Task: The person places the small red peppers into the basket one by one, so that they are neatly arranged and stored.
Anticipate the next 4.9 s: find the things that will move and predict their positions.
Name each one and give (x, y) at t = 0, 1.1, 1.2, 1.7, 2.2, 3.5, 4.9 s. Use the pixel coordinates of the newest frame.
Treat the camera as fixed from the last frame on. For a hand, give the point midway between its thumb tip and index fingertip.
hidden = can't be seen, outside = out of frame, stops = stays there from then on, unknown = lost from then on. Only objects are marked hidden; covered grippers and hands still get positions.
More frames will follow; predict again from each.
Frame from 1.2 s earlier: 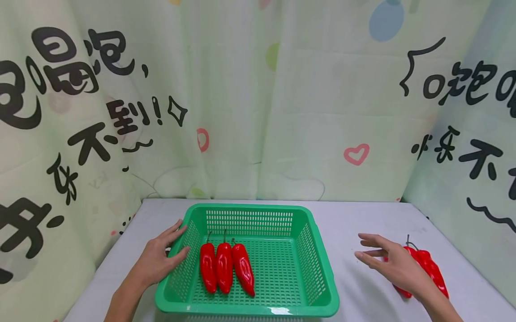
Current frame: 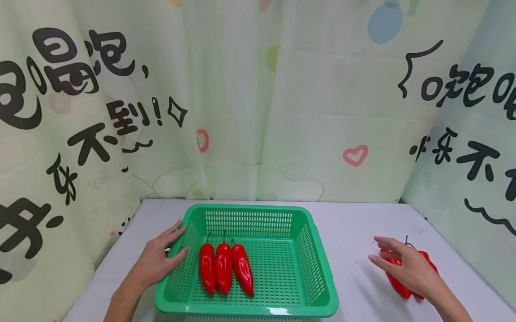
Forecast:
small red pepper: (397, 275) (397, 275) (397, 275) (395, 271) (390, 269) (384, 266) (373, 253)
right hand: (376, 245) (387, 252) (388, 252) (388, 256) (388, 258) (386, 259) (377, 245)

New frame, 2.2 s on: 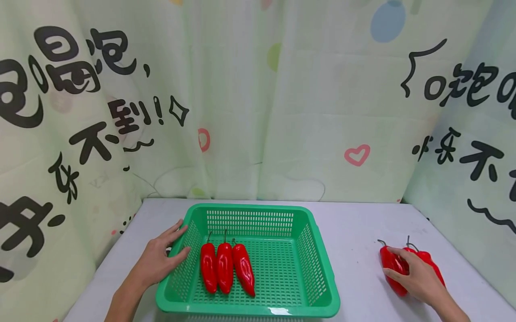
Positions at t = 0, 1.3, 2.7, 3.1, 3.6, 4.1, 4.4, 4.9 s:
small red pepper: (393, 270) (387, 266) (376, 253) (372, 250) (362, 246) (354, 243) (349, 239) (337, 235)
right hand: (390, 259) (388, 260) (378, 245) (375, 242) (366, 239) (358, 236) (352, 232) (341, 228)

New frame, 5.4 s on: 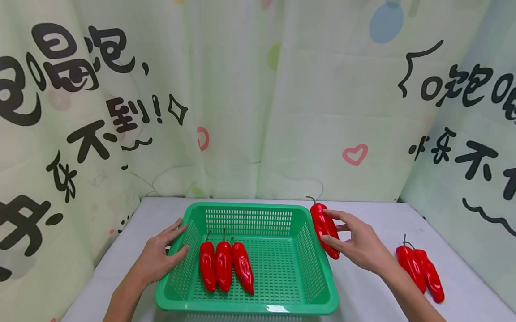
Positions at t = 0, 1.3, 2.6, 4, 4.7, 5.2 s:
small red pepper: (325, 230) (300, 243) (282, 254) (264, 256) (259, 268) (260, 269)
right hand: (328, 225) (301, 238) (282, 251) (266, 253) (265, 257) (265, 252)

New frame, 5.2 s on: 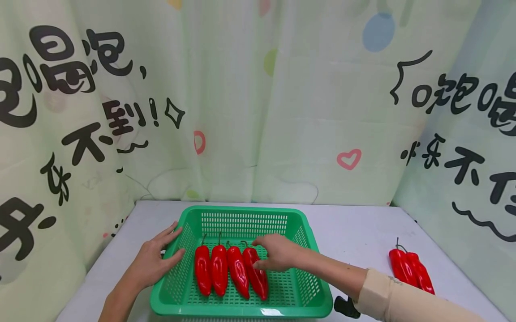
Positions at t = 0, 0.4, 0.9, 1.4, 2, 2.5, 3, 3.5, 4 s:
right hand: (261, 255) (264, 253) (270, 250) (272, 246) (283, 241) (293, 236) (300, 237) (306, 236) (314, 236)

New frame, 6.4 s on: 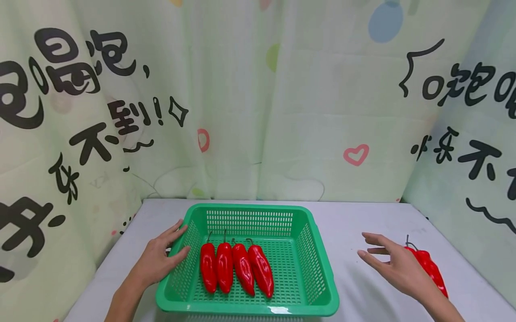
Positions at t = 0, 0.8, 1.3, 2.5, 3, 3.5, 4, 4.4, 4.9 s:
small red pepper: (414, 258) (414, 258) (414, 258) (414, 258) (414, 258) (412, 271) (412, 271) (407, 271) (403, 270)
right hand: (364, 241) (376, 243) (385, 244) (401, 248) (405, 252) (408, 256) (407, 256) (405, 261) (401, 263)

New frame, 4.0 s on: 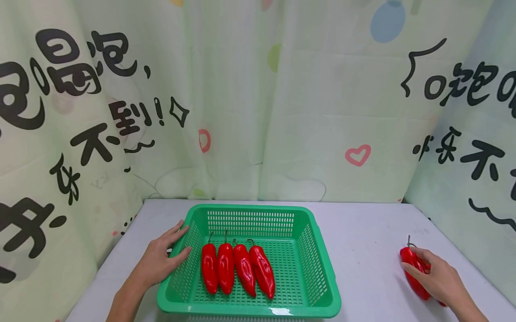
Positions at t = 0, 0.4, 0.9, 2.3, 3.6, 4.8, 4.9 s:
small red pepper: (415, 273) (410, 272) (407, 272) (403, 262) (381, 252) (360, 246) (358, 245)
right hand: (410, 257) (407, 262) (403, 263) (398, 248) (377, 236) (356, 232) (353, 231)

